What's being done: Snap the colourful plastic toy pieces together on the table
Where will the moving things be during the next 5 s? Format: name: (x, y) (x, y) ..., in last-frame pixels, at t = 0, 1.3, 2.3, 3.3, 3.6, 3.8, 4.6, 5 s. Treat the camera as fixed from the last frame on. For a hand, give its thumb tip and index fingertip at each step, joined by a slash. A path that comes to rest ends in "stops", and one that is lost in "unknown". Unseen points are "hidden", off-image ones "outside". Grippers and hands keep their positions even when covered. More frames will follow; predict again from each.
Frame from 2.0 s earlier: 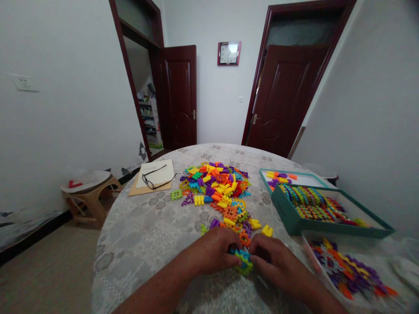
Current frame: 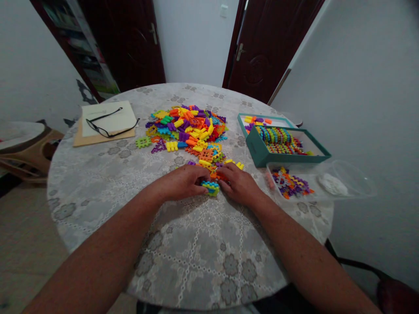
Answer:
stack of blue and green toy squares: (210, 187) (192, 151) (194, 153) stops
bunch of orange and purple toy pieces: hidden (241, 174) (223, 169) (287, 176) hidden hidden hidden hidden
bunch of green and orange toy pieces: hidden hidden hidden hidden hidden hidden (232, 167) (206, 174)
left hand: (208, 192)/(207, 188) (193, 152)/(190, 153) (195, 154)/(191, 154) stops
right hand: (221, 182)/(216, 175) (251, 169)/(242, 168) (220, 172)/(224, 168) (285, 172)/(290, 173) (271, 161)/(271, 160) (217, 188)/(218, 181) (235, 171)/(229, 166) (209, 180)/(201, 172)

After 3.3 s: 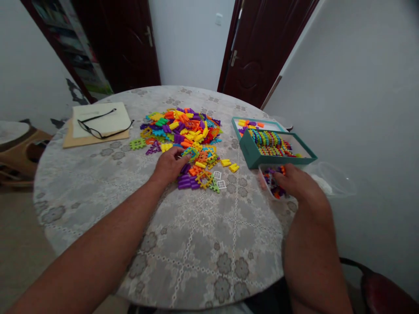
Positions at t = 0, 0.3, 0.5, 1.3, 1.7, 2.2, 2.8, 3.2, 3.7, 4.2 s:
bunch of green and orange toy pieces: hidden hidden hidden (226, 169) (201, 175) (204, 179) (278, 172) (278, 183) (280, 192) (280, 192)
right hand: (276, 173)/(280, 175) (262, 162)/(263, 161) (211, 189)/(212, 182) (229, 172)/(223, 167) (204, 182)/(195, 173) (203, 183)/(201, 182) (273, 175)/(275, 171) (280, 180)/(281, 177) (217, 166)/(207, 154) (217, 160)/(211, 154)

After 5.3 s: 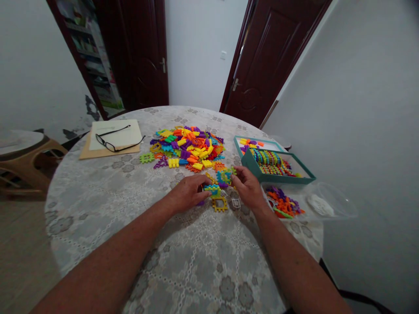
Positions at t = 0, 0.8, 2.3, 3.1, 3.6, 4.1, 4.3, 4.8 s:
stack of blue and green toy squares: (211, 189) (217, 195) (218, 195) (255, 168) (289, 157) hidden hidden hidden
left hand: (209, 193)/(210, 189) (211, 199)/(216, 193) (213, 199)/(221, 191) (207, 182)/(208, 176) (204, 181)/(204, 177) (202, 180)/(201, 176) (202, 183)/(201, 177) (188, 209)/(202, 188)
right hand: (231, 176)/(231, 170) (231, 179)/(229, 171) (223, 196)/(218, 192) (256, 169)/(255, 164) (289, 156)/(296, 154) unknown

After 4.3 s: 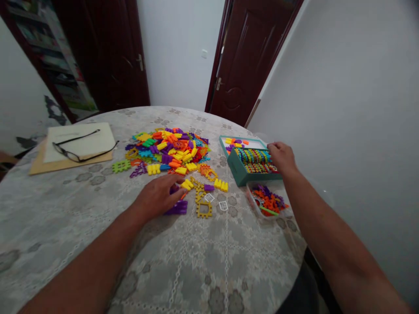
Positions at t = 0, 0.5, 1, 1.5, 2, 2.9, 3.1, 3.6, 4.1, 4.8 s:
bunch of purple toy blocks: (177, 208) (177, 208) (195, 205) (192, 200) (197, 199) (191, 188) (198, 190) (197, 197) (184, 209) (203, 191)
orange toy block: (183, 197) (183, 197) (183, 197) (183, 197) (183, 197) hidden hidden hidden hidden (181, 206)
left hand: (185, 190)/(185, 184) (171, 221)/(185, 195) (188, 208)/(194, 202) (182, 195)/(189, 189) (188, 201)/(193, 195) (192, 189)/(188, 191) (193, 189)/(189, 189) (194, 190)/(195, 184) (187, 179)/(189, 180) (184, 202)/(186, 192)
right hand: (269, 146)/(266, 149) (208, 220)/(207, 207) (208, 207)/(206, 199) (203, 212)/(200, 211) (207, 194)/(208, 194) (194, 192)/(194, 184) (196, 193)/(195, 187) (192, 203)/(184, 190) (177, 215)/(174, 199) (199, 187)/(201, 179)

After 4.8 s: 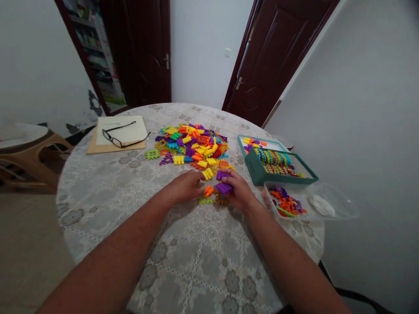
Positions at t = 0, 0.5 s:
left hand: (205, 190)/(207, 182) (209, 192)/(208, 191)
right hand: (222, 179)/(222, 172) (218, 185)/(217, 179)

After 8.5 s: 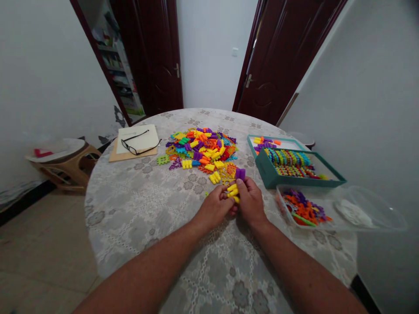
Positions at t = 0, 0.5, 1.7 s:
small purple toy block: (240, 174) (227, 186) (219, 234)
yellow toy blocks: (233, 192) (226, 196) (240, 182)
left hand: (236, 199)/(234, 189) (232, 190)/(229, 188) (229, 217)/(226, 207)
right hand: (238, 180)/(234, 181) (230, 190)/(224, 186) (238, 187)/(238, 178)

